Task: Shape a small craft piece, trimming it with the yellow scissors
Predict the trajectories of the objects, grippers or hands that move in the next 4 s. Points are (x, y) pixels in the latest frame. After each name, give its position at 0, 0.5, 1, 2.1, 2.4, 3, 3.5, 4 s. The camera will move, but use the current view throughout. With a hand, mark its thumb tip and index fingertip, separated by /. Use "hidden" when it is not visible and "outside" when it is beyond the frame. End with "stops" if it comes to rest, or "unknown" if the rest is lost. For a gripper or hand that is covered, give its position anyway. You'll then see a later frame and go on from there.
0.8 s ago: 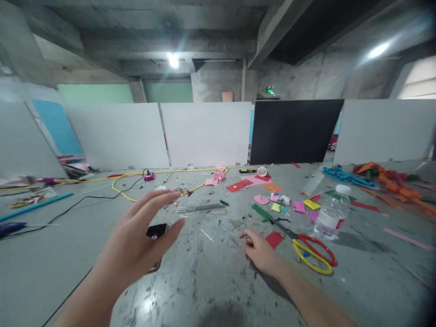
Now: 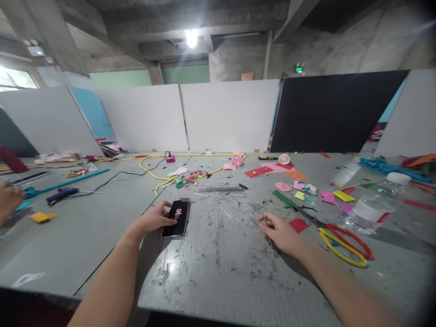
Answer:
thin white craft stick: (230, 216) (230, 216) (230, 216) (245, 215) (245, 210) (244, 211) (243, 211) (237, 216)
left hand: (177, 221)/(172, 209) (182, 212)/(174, 209) (179, 198)/(174, 204) (253, 219)/(249, 218) (248, 215)/(245, 216) (245, 222)/(243, 224) (246, 215)/(243, 218) (242, 207)/(236, 203)
right hand: (259, 225)/(259, 224) (260, 225)/(261, 228) (266, 219)/(266, 228) (246, 208)/(245, 213) (248, 206)/(248, 202) (248, 209)/(242, 203) (247, 214)/(245, 198) (254, 241)/(252, 243)

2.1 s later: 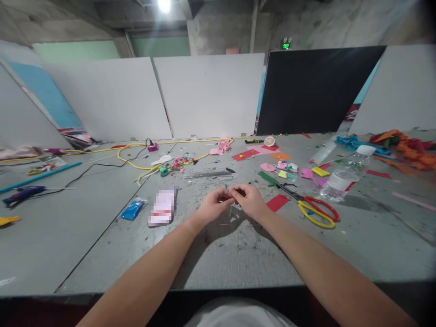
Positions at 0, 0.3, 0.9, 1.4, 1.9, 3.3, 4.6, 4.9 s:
thin white craft stick: (230, 197) (230, 193) (229, 193) (229, 194) (222, 199) (225, 193) (191, 174) (193, 174)
left hand: (238, 200)/(233, 200) (232, 197)/(230, 198) (230, 204)/(229, 206) (231, 197)/(229, 201) (227, 190)/(221, 187) (229, 194)/(226, 191) (195, 171)/(191, 170) (197, 172)/(194, 171)
right hand: (231, 191)/(230, 195) (232, 189)/(232, 185) (232, 191)/(227, 186) (232, 196)/(229, 181) (239, 219)/(237, 222) (250, 232)/(230, 199) (197, 201)/(203, 184) (201, 208)/(199, 196)

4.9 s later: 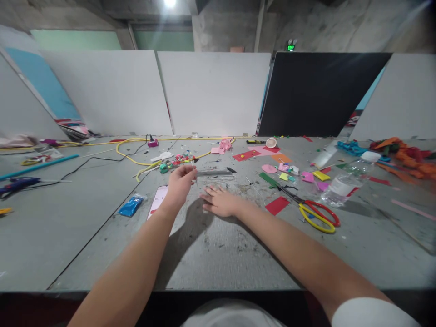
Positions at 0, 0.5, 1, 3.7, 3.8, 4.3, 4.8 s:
thin white craft stick: (195, 173) (199, 179) (199, 179) (194, 175) (194, 175) (194, 181) (206, 186)
left hand: (199, 171)/(195, 170) (202, 173)/(199, 172) (203, 174)/(201, 174) (195, 170)/(193, 170) (195, 170)/(193, 170) (199, 172)/(193, 172) (210, 185)/(205, 182)
right hand: (201, 208)/(199, 196) (241, 199)/(240, 192) (238, 194)/(236, 195) unknown

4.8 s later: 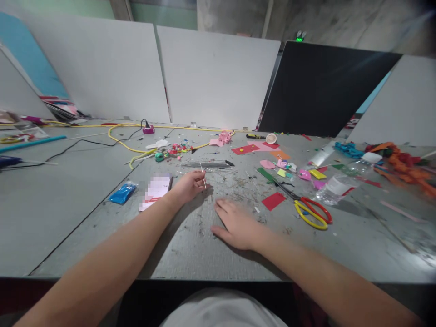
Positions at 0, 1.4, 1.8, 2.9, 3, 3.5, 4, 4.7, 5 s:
thin white craft stick: (203, 177) (175, 160) (193, 173) (203, 178) (202, 177) (213, 184) (224, 191) stops
left hand: (207, 176)/(202, 173) (179, 155)/(172, 159) (194, 166)/(189, 165) (208, 175)/(203, 173) (208, 175)/(204, 174) (225, 197)/(227, 198) stops
right hand: (211, 228)/(214, 205) (164, 204)/(173, 184) (223, 203)/(224, 186) (267, 187)/(261, 176) (270, 184)/(264, 178) (219, 185)/(219, 189) (223, 187)/(223, 190) stops

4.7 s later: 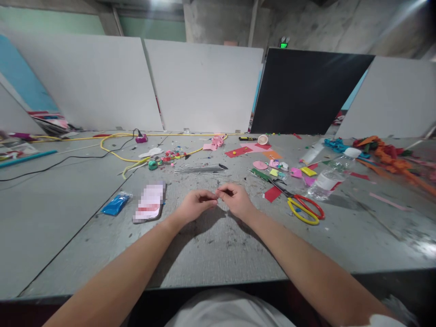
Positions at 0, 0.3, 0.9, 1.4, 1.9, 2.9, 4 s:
thin white craft stick: (217, 197) (218, 196) (206, 185) (203, 186) (201, 186) (196, 186) (215, 193)
left hand: (218, 203)/(219, 202) (217, 203)/(219, 202) (209, 190)/(208, 191) (205, 188)/(203, 189) (203, 186)/(201, 187) (198, 184)/(196, 184) (218, 200)/(216, 199)
right hand: (217, 192)/(217, 195) (217, 192)/(216, 196) (231, 169)/(229, 171) (235, 185)/(231, 186) unknown

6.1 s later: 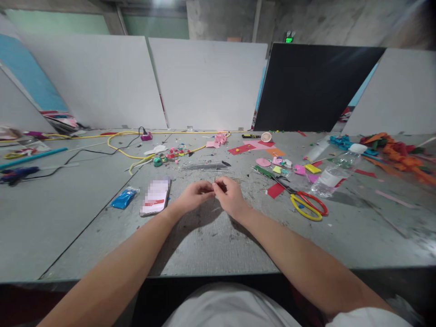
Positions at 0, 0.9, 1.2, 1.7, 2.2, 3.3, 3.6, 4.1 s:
yellow and red handled scissors: (297, 197) (297, 197) (297, 197) (297, 197) (297, 197) (257, 196) (247, 196) (221, 195)
left hand: (218, 196)/(217, 194) (216, 195)/(214, 192) (215, 194)/(213, 190) (214, 186)/(210, 187) (211, 180)/(207, 179) (208, 182)/(205, 184) (209, 183)/(207, 185) (210, 185)/(208, 189)
right hand: (214, 184)/(214, 188) (214, 185)/(214, 187) (213, 186)/(213, 188) (211, 191)/(211, 194) (259, 181)/(260, 182) unknown

